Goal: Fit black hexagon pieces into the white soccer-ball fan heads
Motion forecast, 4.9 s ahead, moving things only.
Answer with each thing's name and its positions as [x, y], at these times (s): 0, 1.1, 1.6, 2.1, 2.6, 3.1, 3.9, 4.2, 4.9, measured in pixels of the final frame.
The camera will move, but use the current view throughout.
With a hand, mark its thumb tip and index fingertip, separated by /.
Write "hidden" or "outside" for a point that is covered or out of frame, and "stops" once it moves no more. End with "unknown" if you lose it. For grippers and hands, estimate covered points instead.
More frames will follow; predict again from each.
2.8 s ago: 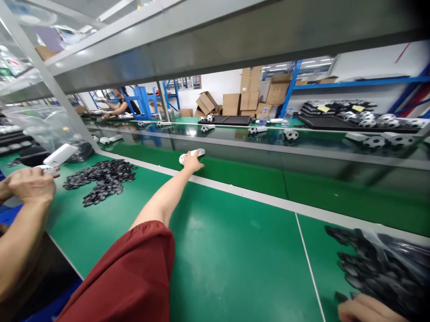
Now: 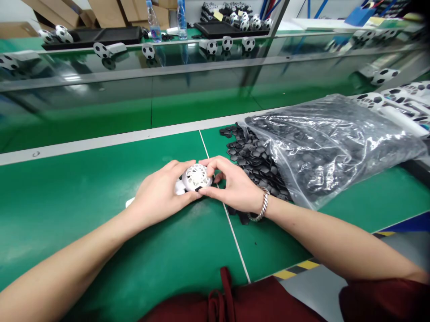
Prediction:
white soccer-ball handheld fan: [187, 182] [185, 178] [184, 177] [179, 167] [186, 174] [188, 177] [189, 168] [190, 169] [195, 174]
black hexagon piece: [200, 189] [186, 189] [181, 188] [173, 180] hidden hidden hidden hidden hidden
black hexagon piece: hidden [209, 185] [202, 189] [189, 179] [196, 193] [184, 196] hidden hidden hidden
black hexagon piece: hidden hidden hidden hidden hidden [205, 193] [191, 189] [194, 190] [186, 194]
black hexagon piece: hidden hidden hidden hidden hidden hidden hidden [226, 196] [210, 186]
left hand: [200, 191]/[195, 164] [179, 182]/[198, 161] [207, 195]/[201, 165] [193, 184]/[192, 156] [202, 197]/[204, 168] [194, 202]/[207, 180] [193, 195]/[202, 177] [197, 197]/[203, 177] [197, 203]/[205, 178]
right hand: [201, 192]/[209, 180] [211, 184]/[209, 185] [204, 191]/[210, 189] [238, 182]/[240, 185] [229, 186]/[226, 191] [207, 194]/[206, 193] [232, 187]/[236, 187] [226, 198]/[228, 198] [213, 189]/[206, 181]

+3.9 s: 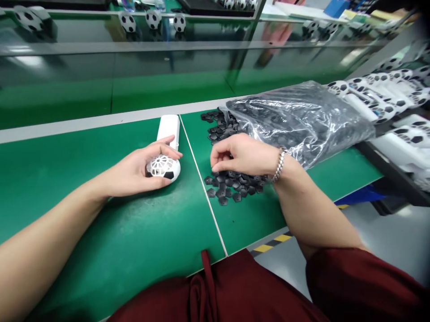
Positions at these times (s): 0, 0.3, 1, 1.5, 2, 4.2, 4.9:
white soccer-ball handheld fan: [166, 154] [167, 155] [176, 161] [181, 163] [182, 161] [172, 85] [172, 85]
white soccer-ball handheld fan: hidden hidden hidden hidden hidden outside [131, 166]
black hexagon piece: [169, 175] [172, 176] [163, 181] [157, 180] [157, 179] hidden hidden
black hexagon piece: hidden [206, 181] [188, 170] [180, 173] [176, 174] hidden hidden
left hand: [171, 181]/[180, 162] [175, 184]/[182, 163] [175, 188]/[183, 164] [167, 185]/[179, 161] [177, 178]/[178, 159] [6, 97]/outside [159, 143]/[159, 148]
right hand: [211, 171]/[214, 171] [206, 183]/[209, 183] [191, 174]/[184, 166] [185, 175]/[185, 175] [179, 173]/[181, 173] unknown

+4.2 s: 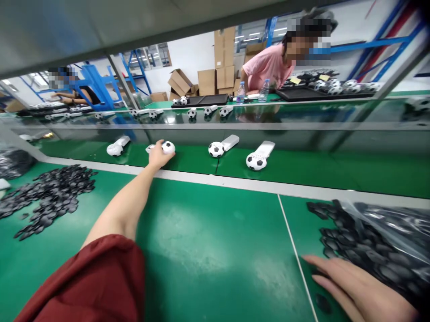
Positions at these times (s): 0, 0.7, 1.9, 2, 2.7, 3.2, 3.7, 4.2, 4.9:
white soccer-ball handheld fan: [163, 148] [232, 239] [263, 265] [265, 266] [270, 266] [263, 264] [266, 268] [268, 272] [269, 270]
black hexagon piece: hidden [318, 271] [289, 293] [287, 295] [287, 289] [272, 282] [271, 290] [269, 294] [267, 289]
black hexagon piece: hidden hidden hidden hidden hidden [316, 297] [318, 315] outside [305, 319]
left hand: [173, 152]/[162, 141] [270, 232]/[259, 229] [292, 301]/[278, 243] [289, 301]/[277, 242] [290, 298]/[279, 244] [263, 275]/[279, 246] [260, 271]/[289, 255] [281, 311]/[297, 262] outside/[296, 268]

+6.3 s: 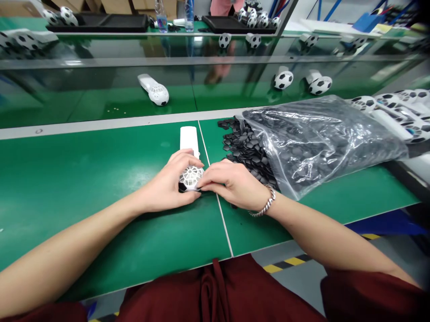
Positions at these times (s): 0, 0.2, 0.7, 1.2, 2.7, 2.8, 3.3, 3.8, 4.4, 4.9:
white soccer-ball handheld fan: [190, 163] [190, 164] [191, 165] [191, 166] [190, 163] [190, 164] [179, 120] [153, 87] [237, 86] [237, 86]
white soccer-ball handheld fan: [155, 90] [155, 90] [155, 90] [155, 90] [155, 90] [155, 90] [155, 90] [241, 64] [203, 169] [186, 167]
black hexagon piece: [200, 189] [200, 187] [198, 185] [196, 185] [178, 184] [177, 185] hidden hidden hidden hidden
black hexagon piece: hidden hidden hidden hidden [192, 178] [192, 179] [178, 135] hidden hidden hidden
left hand: [198, 194]/[203, 171] [201, 193]/[204, 172] [197, 189]/[204, 172] [199, 192]/[202, 171] [191, 183]/[194, 163] [190, 182]/[195, 164] [177, 136]/[177, 123] [168, 105]/[150, 80] [192, 185]/[195, 143] [186, 179]/[186, 153]
right hand: [203, 186]/[200, 189] [203, 186]/[203, 189] [204, 185]/[212, 183] [238, 211]/[229, 207] [194, 179]/[196, 178] [193, 178]/[196, 176] [218, 113]/[224, 94] [240, 83]/[247, 76] [216, 182]/[205, 155] [230, 177]/[224, 178]

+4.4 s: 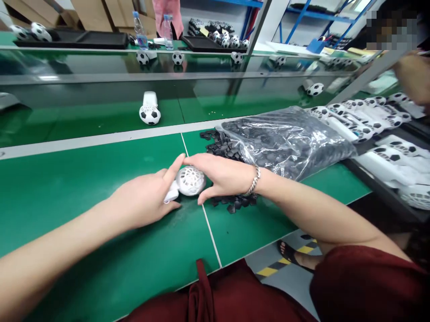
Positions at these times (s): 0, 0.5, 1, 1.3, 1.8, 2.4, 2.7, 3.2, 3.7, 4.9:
white soccer-ball handheld fan: [184, 183] [167, 184] [165, 187] [164, 186] [163, 186] [170, 185] [167, 186] [161, 185] [159, 186] [170, 183]
black hexagon piece: hidden hidden [197, 178] [190, 186] [184, 188] [182, 191] [176, 195] [168, 192] [168, 192] [164, 192]
black hexagon piece: hidden hidden hidden hidden hidden hidden hidden [193, 188] [191, 189] [183, 194]
left hand: [177, 198]/[178, 156] [170, 194]/[170, 166] [171, 197]/[173, 167] [176, 196]/[174, 162] [184, 191]/[181, 163] [176, 194]/[178, 169] [169, 191]/[184, 170] [160, 182]/[182, 168] [167, 192]/[184, 168] [186, 202]/[184, 171]
right hand: [200, 194]/[188, 168] [214, 187]/[210, 188] [199, 181]/[198, 182] [196, 186]/[188, 188] [187, 189]/[189, 189] [210, 164]/[211, 165] [211, 172]/[210, 171] [197, 187]/[194, 188] [195, 189]/[190, 188] [210, 182]/[212, 182]

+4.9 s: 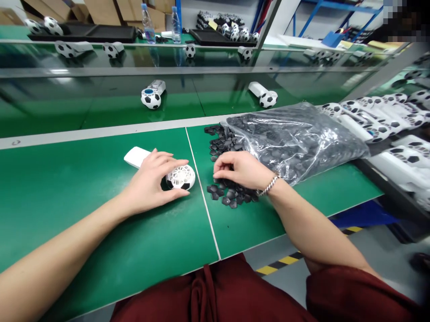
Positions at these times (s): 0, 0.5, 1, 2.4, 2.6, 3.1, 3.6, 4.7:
white soccer-ball handheld fan: [171, 173] [175, 171] [180, 171] [181, 171] [181, 170] [182, 171] [186, 173] [184, 155]
black hexagon piece: [185, 186] [179, 191] [173, 193] hidden hidden hidden hidden hidden
black hexagon piece: hidden hidden [198, 184] [190, 189] [190, 191] hidden hidden hidden
black hexagon piece: hidden hidden hidden [211, 186] [212, 185] [197, 185] [186, 189] [181, 166]
left hand: [187, 194]/[187, 164] [184, 196]/[191, 167] [184, 196]/[194, 173] [186, 194]/[195, 177] [194, 197]/[191, 172] [186, 198]/[190, 171] [187, 194]/[186, 169] [180, 166]/[180, 149]
right hand: [212, 176]/[214, 176] [220, 182]/[217, 178] [202, 182]/[198, 184] [212, 190]/[212, 184] [213, 188]/[214, 187] [199, 185]/[197, 187] [189, 187]/[188, 190] [201, 169]/[206, 167]

